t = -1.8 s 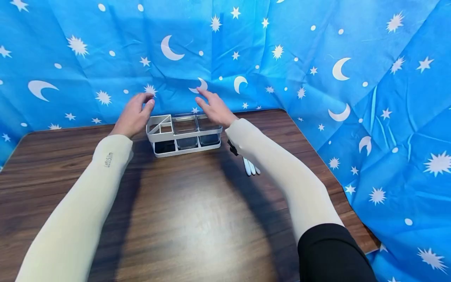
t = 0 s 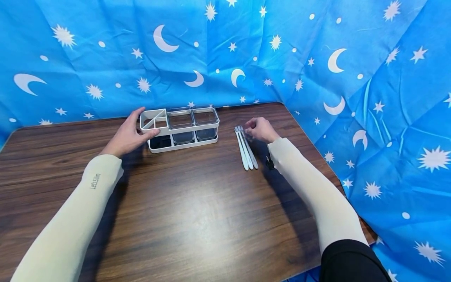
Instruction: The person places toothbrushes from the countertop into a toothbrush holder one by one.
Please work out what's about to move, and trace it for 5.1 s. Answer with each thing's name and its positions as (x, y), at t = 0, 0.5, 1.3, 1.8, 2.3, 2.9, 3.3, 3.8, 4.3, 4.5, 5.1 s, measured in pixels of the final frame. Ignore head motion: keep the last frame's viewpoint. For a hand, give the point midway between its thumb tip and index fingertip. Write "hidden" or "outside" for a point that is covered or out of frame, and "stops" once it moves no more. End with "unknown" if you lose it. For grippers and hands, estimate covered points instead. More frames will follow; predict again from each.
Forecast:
gray toothbrush: (249, 148) (249, 148) (251, 146) (254, 137) (248, 117) (243, 102) (230, 88) (202, 83) (171, 89) (164, 94) (155, 112)
right hand: (244, 128) (243, 137) (244, 138) (248, 127) (242, 107) (237, 91) (228, 80) (199, 73) (170, 78) (162, 82) (147, 99)

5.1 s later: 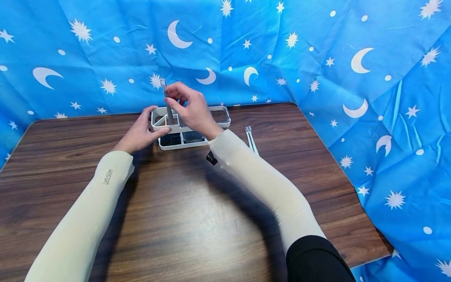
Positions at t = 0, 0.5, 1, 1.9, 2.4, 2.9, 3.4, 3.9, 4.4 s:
gray toothbrush: (168, 108) (165, 115) (165, 120) stops
right hand: (161, 95) (157, 106) (158, 112) (168, 114) (191, 109) (205, 103) (227, 100) (246, 111) (252, 124)

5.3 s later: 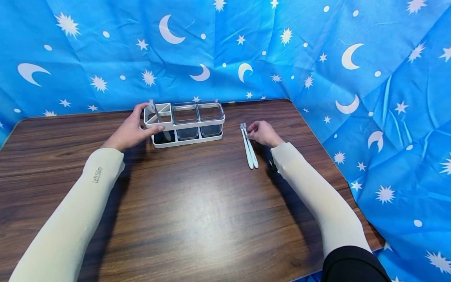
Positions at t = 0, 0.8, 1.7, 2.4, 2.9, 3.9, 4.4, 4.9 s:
pale lavender toothbrush: (251, 146) (255, 144) (256, 127) (249, 108) (242, 97) (201, 89) (173, 91) (162, 100)
right hand: (246, 134) (248, 135) (253, 117) (247, 99) (240, 88) (199, 82) (169, 87) (157, 95)

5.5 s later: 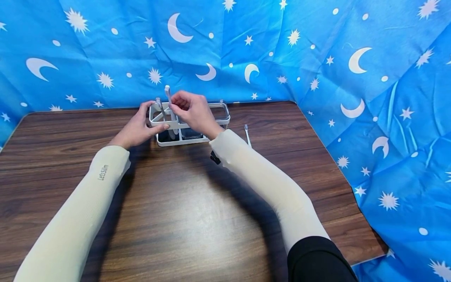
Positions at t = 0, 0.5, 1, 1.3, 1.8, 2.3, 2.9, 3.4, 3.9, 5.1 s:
right hand: (166, 105) (166, 111) (166, 114) (169, 114) (177, 110) (190, 109) (209, 107) (220, 104) (233, 106) (243, 124)

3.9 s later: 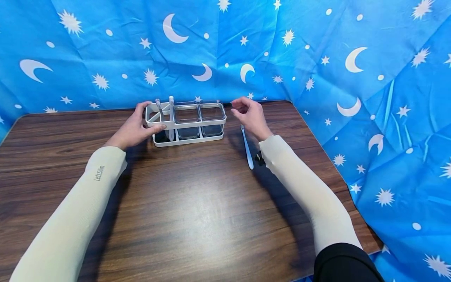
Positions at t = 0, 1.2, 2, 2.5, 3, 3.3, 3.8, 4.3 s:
pale blue toothbrush: (247, 147) (247, 147) (248, 147) (247, 147) (249, 145) (250, 143) (250, 136) (246, 124)
right hand: (229, 106) (239, 124) (241, 133) (241, 134) (241, 135) (242, 133) (242, 124) (239, 113)

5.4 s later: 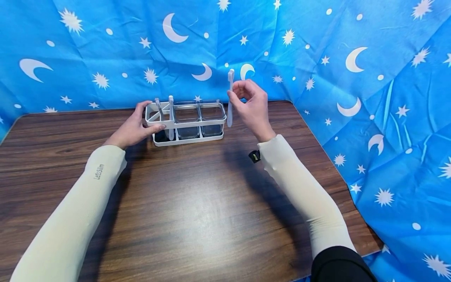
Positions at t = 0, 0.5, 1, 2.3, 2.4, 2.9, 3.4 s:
pale blue toothbrush: (230, 99) (218, 90) (203, 90) (171, 101) (170, 103) (168, 112) (169, 115)
right hand: (227, 89) (214, 82) (200, 85) (166, 94) (165, 96) (163, 104) (163, 107)

